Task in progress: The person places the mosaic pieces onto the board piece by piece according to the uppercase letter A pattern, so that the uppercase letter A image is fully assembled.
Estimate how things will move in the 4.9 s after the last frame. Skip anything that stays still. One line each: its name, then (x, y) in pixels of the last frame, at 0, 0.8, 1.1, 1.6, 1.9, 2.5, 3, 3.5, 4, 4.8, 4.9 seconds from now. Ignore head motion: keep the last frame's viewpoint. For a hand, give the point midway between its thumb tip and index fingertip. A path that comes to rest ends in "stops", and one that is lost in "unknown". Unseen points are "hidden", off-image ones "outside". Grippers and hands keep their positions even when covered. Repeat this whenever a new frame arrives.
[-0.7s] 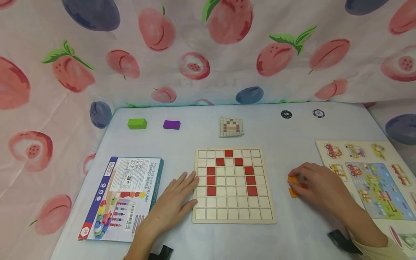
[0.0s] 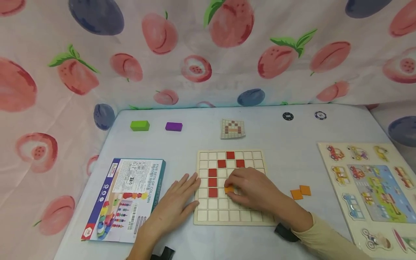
orange square mosaic tile: (229, 190) (222, 182) stops
orange square mosaic tile: (296, 194) (296, 194) (296, 194) (296, 194) (297, 195) (276, 187) (238, 184) (232, 183) stops
right hand: (229, 190) (224, 188) (233, 190) (287, 194) (294, 197) (274, 188) (239, 186) (233, 185) (253, 187) (304, 194) (303, 193)

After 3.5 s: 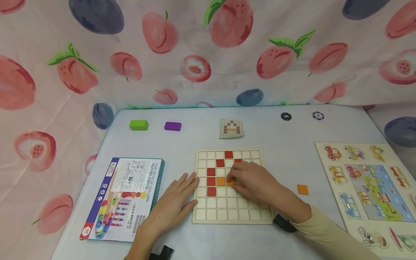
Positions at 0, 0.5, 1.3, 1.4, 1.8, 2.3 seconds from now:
orange square mosaic tile: (303, 189) (303, 189) (303, 189) (302, 189) (278, 183) hidden
right hand: (232, 184) (251, 186) (302, 193) (301, 192) (277, 185) unknown

